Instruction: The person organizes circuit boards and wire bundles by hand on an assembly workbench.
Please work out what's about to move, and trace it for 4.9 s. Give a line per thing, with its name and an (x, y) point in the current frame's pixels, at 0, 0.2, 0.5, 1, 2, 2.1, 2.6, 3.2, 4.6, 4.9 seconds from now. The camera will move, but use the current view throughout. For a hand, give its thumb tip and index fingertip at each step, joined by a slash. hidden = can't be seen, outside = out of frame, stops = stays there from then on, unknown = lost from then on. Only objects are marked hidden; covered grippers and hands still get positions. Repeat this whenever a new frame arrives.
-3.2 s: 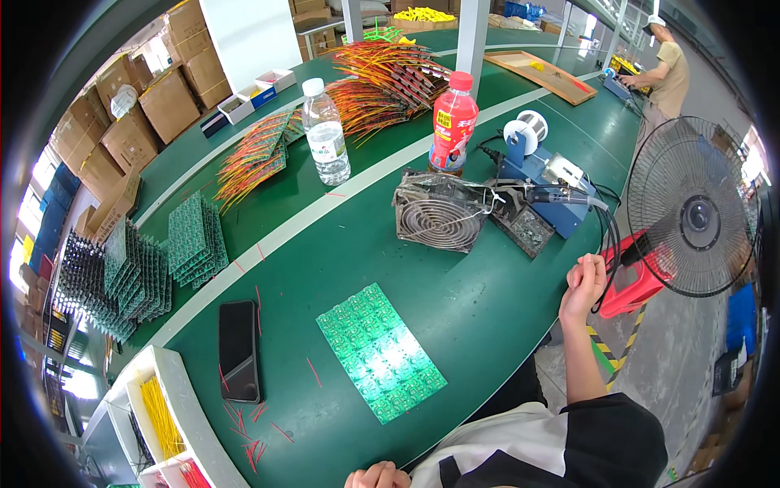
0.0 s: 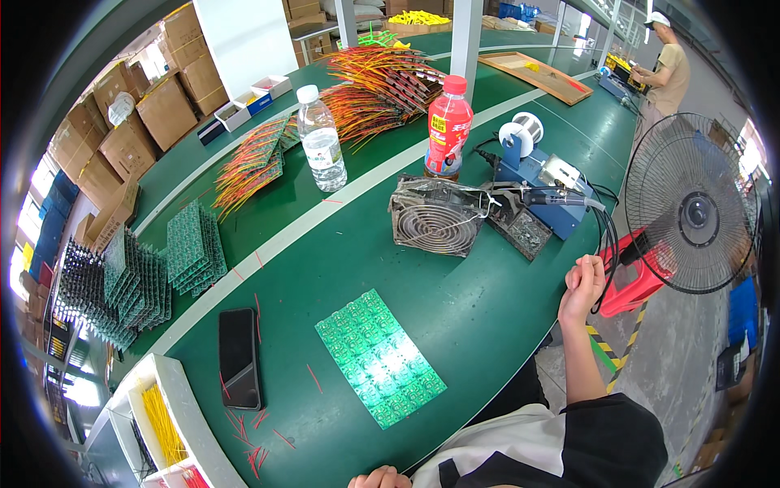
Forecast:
left hand: (388, 470)/(392, 472) (388, 470)/(392, 472) (391, 472)/(395, 474) (382, 470)/(390, 473) outside/(394, 485) outside/(394, 485) (394, 485)/(388, 487) (376, 476)/(381, 484) (330, 473)/(334, 473) (347, 458)/(353, 468)

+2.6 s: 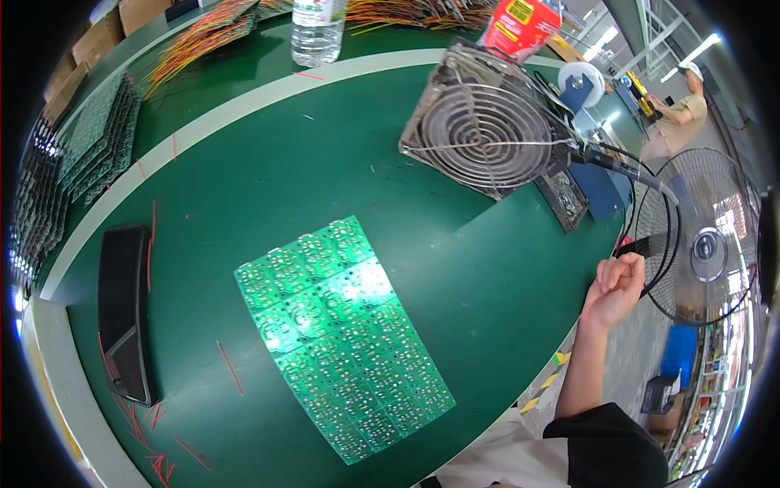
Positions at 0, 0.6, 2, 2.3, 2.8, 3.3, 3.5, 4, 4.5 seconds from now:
left hand: outside outside (265, 486)/(270, 485) (289, 474)/(299, 487) (325, 471)/(337, 480) (325, 466)/(337, 473) (325, 461)/(336, 468) (368, 462)/(372, 471) (388, 468)/(387, 473)
right hand: (644, 262)/(624, 262) (619, 261)/(600, 269) (559, 270)/(558, 278) (571, 240)/(568, 261) (578, 223)/(570, 242) (563, 220)/(560, 237) (563, 220)/(560, 235) (573, 226)/(570, 241) (589, 188)/(590, 177)

